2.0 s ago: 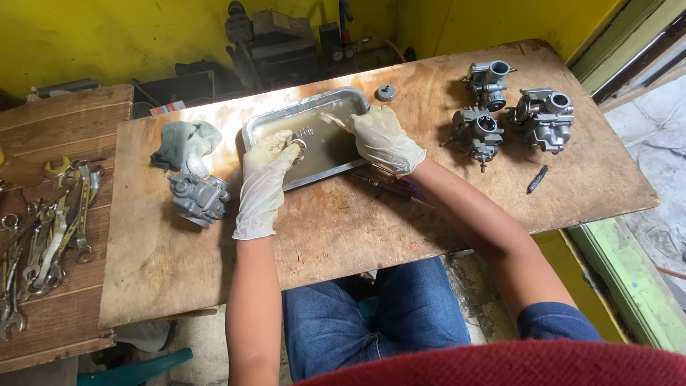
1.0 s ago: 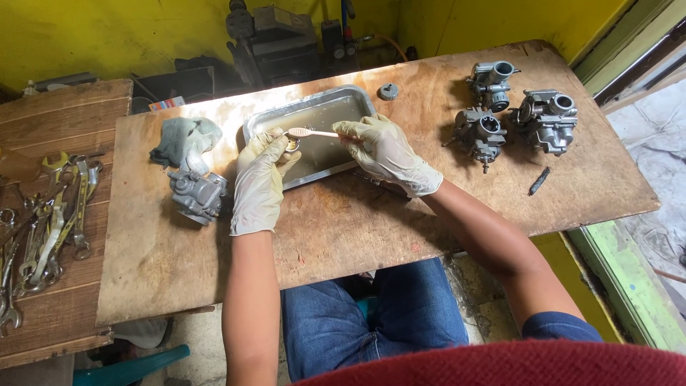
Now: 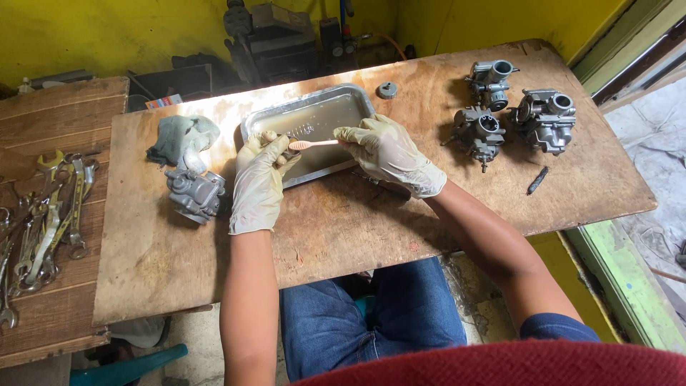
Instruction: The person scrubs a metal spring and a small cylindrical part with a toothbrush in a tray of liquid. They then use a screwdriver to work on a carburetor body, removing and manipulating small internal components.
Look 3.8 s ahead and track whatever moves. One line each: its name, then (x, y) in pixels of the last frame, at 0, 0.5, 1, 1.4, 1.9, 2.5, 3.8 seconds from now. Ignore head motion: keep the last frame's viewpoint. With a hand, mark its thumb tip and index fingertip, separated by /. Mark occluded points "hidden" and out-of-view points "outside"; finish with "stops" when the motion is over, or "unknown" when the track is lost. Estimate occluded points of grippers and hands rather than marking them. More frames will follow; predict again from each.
pink toothbrush: (327, 143) (326, 137) (327, 137) (321, 122) (326, 104) (319, 121) (320, 141)
small metal cylinder slide: (287, 150) (293, 152) (297, 157) (303, 145) (311, 130) (306, 146) (290, 146)
left hand: (285, 136)/(276, 135) (285, 136)/(276, 137) (295, 141)/(283, 138) (309, 137)/(288, 127) (278, 132)/(283, 131) (306, 146)/(309, 128) (298, 146)/(288, 126)
right hand: (346, 142)/(335, 133) (340, 146)/(330, 138) (342, 145)/(332, 138) (312, 161)/(312, 152) (319, 144)/(314, 136) (313, 149)/(312, 145) (336, 150)/(325, 135)

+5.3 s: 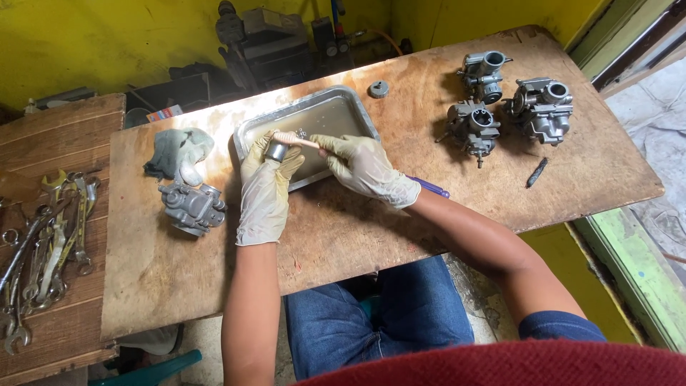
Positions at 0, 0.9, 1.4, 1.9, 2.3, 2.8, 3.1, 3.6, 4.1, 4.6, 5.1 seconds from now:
pink toothbrush: (310, 144) (316, 142) (303, 160) (313, 145) (304, 160) (311, 145) (309, 146) (302, 163) (309, 153) (314, 144) (310, 129)
left hand: (283, 156)/(275, 133) (279, 154)/(267, 127) (281, 154)/(270, 134) (258, 140)/(283, 142) (268, 152)/(282, 141) (265, 152)/(292, 137) (265, 153)/(288, 137) (274, 154)/(281, 145) (272, 151)/(288, 137) (271, 150)/(302, 142) (292, 156)/(287, 144)
right hand: (323, 152)/(311, 140) (322, 149)/(312, 136) (320, 165)/(308, 153) (323, 154)/(312, 141) (323, 166)/(311, 155) (328, 155)/(314, 140) (325, 156)/(312, 140) (320, 168)/(311, 152) (326, 161)/(315, 146) (320, 153)/(309, 143) (286, 157)/(281, 150)

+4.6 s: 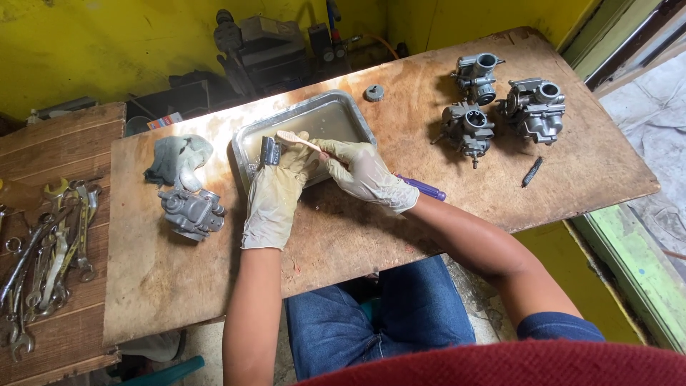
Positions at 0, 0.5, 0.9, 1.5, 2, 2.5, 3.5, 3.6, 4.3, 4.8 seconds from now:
pink toothbrush: (312, 146) (309, 131) (317, 122) (311, 149) (309, 147) (283, 170) (281, 158) (280, 157) (292, 159) (285, 166)
small metal cylinder slide: (269, 151) (285, 154) (299, 151) (290, 166) (270, 170) (267, 174) (276, 166) (275, 165) (265, 166) (264, 176)
left hand: (270, 153)/(300, 144) (291, 158)/(286, 146) (310, 169)/(319, 155) (278, 146)/(292, 146) (250, 151)/(267, 160) (257, 157)/(259, 155) (245, 150)/(252, 138) (249, 150)/(256, 138) (235, 145)/(266, 146) (240, 158)/(259, 147)
right hand: (318, 155)/(307, 145) (284, 160)/(279, 152) (305, 146)/(299, 144) (308, 168)/(301, 165) (316, 161)/(301, 153) (292, 189)/(267, 163) (292, 187)/(279, 166) (293, 188)/(279, 167) (296, 186)/(279, 161) (300, 193)/(281, 166)

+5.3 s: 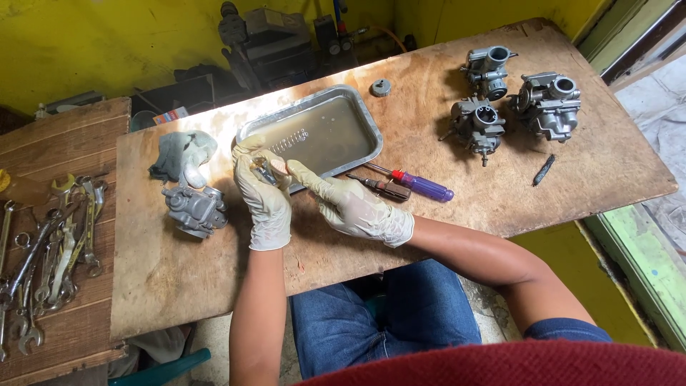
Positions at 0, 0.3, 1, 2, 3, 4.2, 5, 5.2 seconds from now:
pink toothbrush: (287, 172) (288, 172) (302, 169) (348, 151) stops
small metal cylinder slide: (265, 174) (271, 171) (267, 168) (284, 163) (308, 159) (295, 156) (304, 134) (322, 119)
left hand: (244, 154)/(258, 141) (250, 154)/(262, 139) (246, 146)/(258, 135) (244, 147)/(273, 137) (233, 141)/(269, 144) (232, 144)/(271, 161) (244, 151)/(275, 149) (234, 150)/(272, 143)
right hand: (301, 194)/(280, 166) (300, 193)/(280, 166) (329, 181)/(307, 154) (289, 177)/(283, 161) (314, 169)/(314, 164) (291, 166)/(298, 151) (298, 134)/(303, 138) (318, 116)/(319, 121)

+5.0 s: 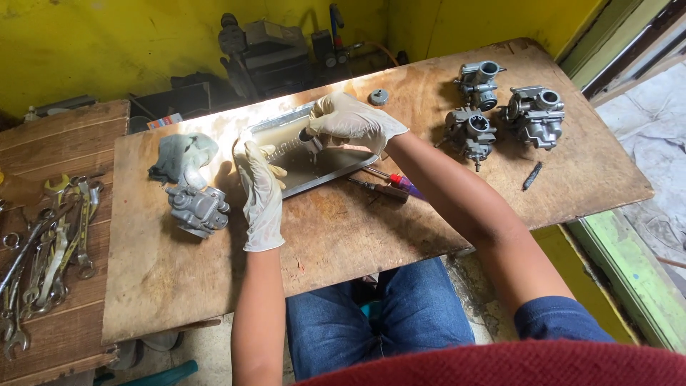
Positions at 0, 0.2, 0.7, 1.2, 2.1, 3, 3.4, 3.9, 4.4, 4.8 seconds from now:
small metal cylinder slide: (308, 135) (325, 121) (394, 109) stops
metal coil spring: (285, 147) (285, 147) (285, 147) (285, 147) (285, 147) (285, 147) (285, 147) (278, 150) (331, 117) (377, 89)
left hand: (246, 153)/(275, 153) (236, 151)/(272, 147) (236, 161)/(265, 146) (246, 153)/(275, 143) (252, 148)/(276, 149) (224, 163)/(274, 167) (231, 154)/(251, 159) (220, 149)/(257, 158) (215, 166)/(267, 168) (221, 166)/(269, 164)
right hand: (302, 136)/(306, 140) (322, 119)/(322, 124) (395, 106)/(397, 110) (392, 116)/(397, 113) (355, 153)/(358, 148) (354, 145)/(366, 135) (316, 145)/(316, 132) (296, 140)/(302, 136) (318, 115)/(317, 116) (387, 77)/(385, 80)

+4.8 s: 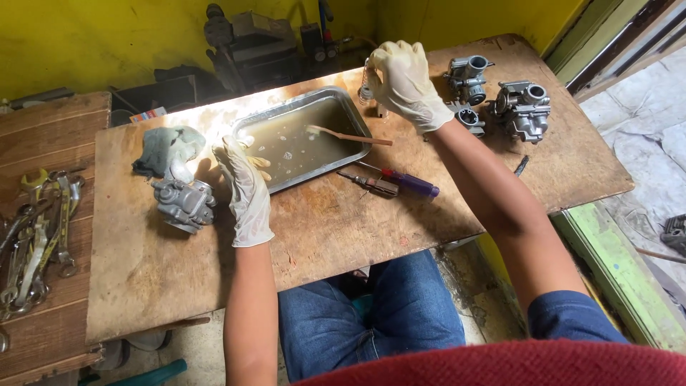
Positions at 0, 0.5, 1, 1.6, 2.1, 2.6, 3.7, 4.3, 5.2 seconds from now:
metal coil spring: (367, 81) (366, 103) (369, 115) stops
purple and red handled screwdriver: (404, 180) (404, 180) (404, 180) (404, 180) (404, 180) (404, 180) (416, 159) (393, 172) (382, 188)
left hand: (208, 159)/(258, 158) (207, 153)/(262, 161) (220, 139)/(272, 155) (237, 135)/(270, 141) (233, 136)/(255, 136) (231, 138)/(237, 133) (154, 162)/(125, 151) (133, 200)/(115, 181) (213, 199)/(144, 173)
right hand: (377, 70)/(375, 73) (372, 116)/(375, 111) (386, 138)/(389, 134) (386, 141)/(395, 137) (367, 151)/(373, 134) (371, 144)/(371, 134) (428, 163)/(426, 148) (397, 167)/(409, 152) (379, 191)/(381, 169)

